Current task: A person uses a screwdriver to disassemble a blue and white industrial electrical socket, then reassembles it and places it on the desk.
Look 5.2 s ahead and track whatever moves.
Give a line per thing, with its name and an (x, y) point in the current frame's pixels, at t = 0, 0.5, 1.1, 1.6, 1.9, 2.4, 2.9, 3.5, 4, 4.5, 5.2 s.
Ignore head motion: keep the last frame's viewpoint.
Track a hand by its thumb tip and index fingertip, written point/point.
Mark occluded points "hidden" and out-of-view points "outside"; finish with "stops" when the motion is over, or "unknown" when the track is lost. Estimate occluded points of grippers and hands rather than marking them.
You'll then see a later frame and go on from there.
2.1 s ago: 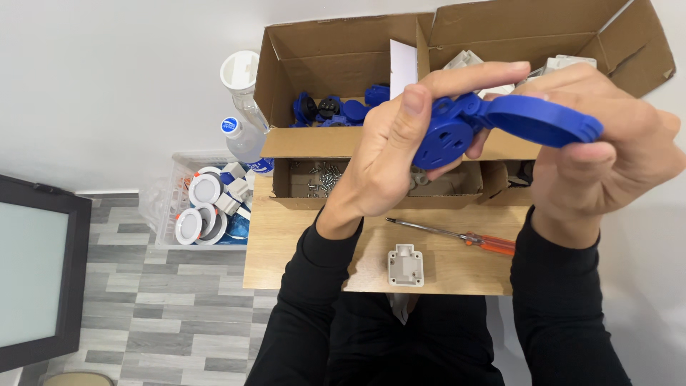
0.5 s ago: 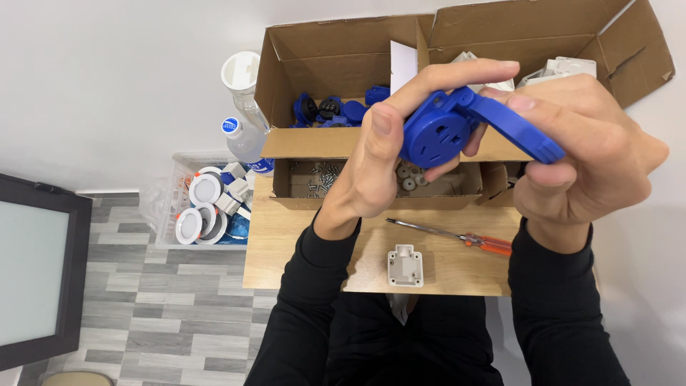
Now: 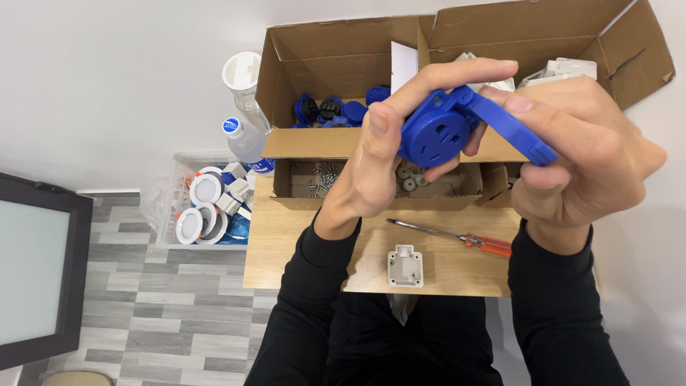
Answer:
blue socket with hinged lid: (442, 131) (441, 130) (442, 130) (442, 130) (448, 126) (442, 123) (442, 120) (443, 121) (444, 107) (451, 113) (462, 112)
left hand: (380, 106)/(506, 69) (382, 108)/(504, 68) (381, 110)/(506, 69) (381, 110)/(503, 67) (384, 115)/(495, 56) (397, 109)/(475, 49) (420, 116)/(482, 46) (419, 117)/(479, 47) (443, 134)/(467, 40) (450, 144)/(446, 83) (447, 135)/(443, 69)
right hand: (546, 176)/(514, 101) (544, 179)/(519, 103) (541, 181)/(519, 103) (525, 187)/(518, 110) (474, 189)/(499, 112) (440, 183)/(478, 111) (427, 170)/(472, 114) (429, 168)/(472, 114) (453, 173)/(497, 108) (538, 151)/(536, 66) (512, 109)/(517, 93)

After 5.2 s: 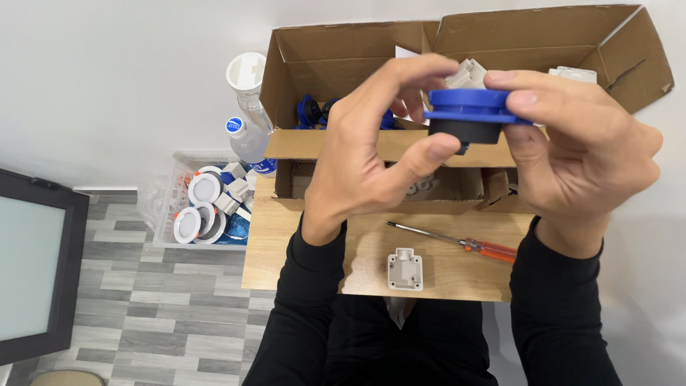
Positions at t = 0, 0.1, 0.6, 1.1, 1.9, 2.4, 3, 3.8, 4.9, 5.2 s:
blue socket with hinged lid: (469, 116) (463, 118) (467, 120) (462, 128) (475, 109) (464, 114) (478, 111) (473, 114) (464, 110) (470, 108)
left hand: (456, 138)/(451, 73) (464, 140)/(458, 89) (476, 155)/(459, 90) (447, 158)/(451, 68) (477, 163)/(463, 72) (453, 135)/(454, 73) (468, 158)/(460, 75) (462, 161)/(453, 63) (466, 149)/(450, 77) (470, 147)/(451, 77)
right hand: (518, 114)/(523, 99) (509, 113)/(509, 109) (523, 132)/(533, 76) (504, 139)/(520, 132) (510, 122)/(540, 74) (493, 131)/(514, 107) (537, 131)/(533, 65) (504, 132)/(533, 79) (529, 160)/(535, 118) (539, 122)/(533, 55)

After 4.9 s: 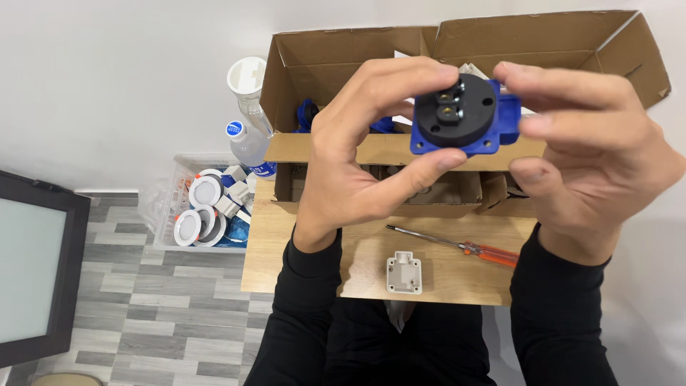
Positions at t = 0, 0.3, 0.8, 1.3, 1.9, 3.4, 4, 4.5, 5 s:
blue socket with hinged lid: (462, 114) (467, 111) (465, 120) (473, 114) (479, 118) (460, 114) (431, 85) (354, 59) (352, 104)
left hand: (464, 152)/(448, 81) (468, 150)/(448, 81) (448, 138)/(410, 42) (463, 157)/(445, 77) (456, 158)/(454, 95) (459, 141)/(459, 88) (429, 102)/(446, 45) (356, 79)/(351, 29) (328, 118)/(340, 101)
right hand: (527, 163)/(533, 122) (536, 125)/(530, 59) (501, 120)/(512, 96) (530, 155)/(542, 77) (509, 139)/(538, 85) (505, 124)/(529, 77) (465, 96)/(464, 80) (387, 306)/(361, 269) (412, 277)/(389, 264)

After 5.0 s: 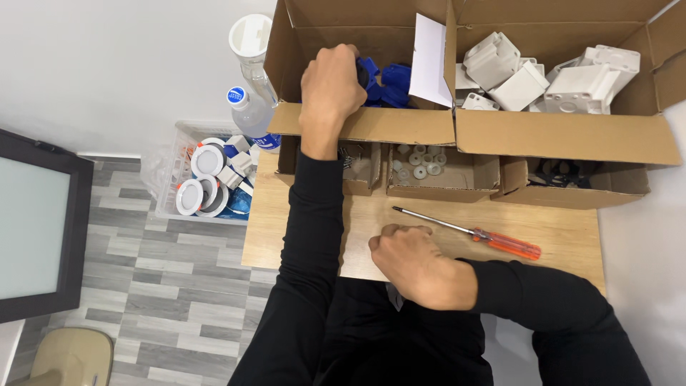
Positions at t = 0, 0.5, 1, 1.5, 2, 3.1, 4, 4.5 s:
blue socket with hinged lid: (364, 75) (368, 84) (388, 81) (388, 81) (388, 81) (388, 81) (388, 81) hidden
white socket housing box: (402, 265) (398, 263) (604, 119) (621, 130) (623, 145) (641, 104) (679, 11) (505, 66)
left hand: (337, 90)/(352, 71) (340, 92)/(353, 88) (533, 179)/(558, 38) (536, 154)/(584, 33) (510, 210)/(555, 63) (601, 175)/(560, 98) (600, 182)/(546, 126) (522, 144)/(442, 95)
right hand: (416, 262)/(393, 248) (413, 288)/(384, 248) (515, 169)/outside (502, 141)/(652, 101) (493, 176)/(663, 106) (540, 187)/(684, 53) (585, 29)/outside (484, 91)/(498, 32)

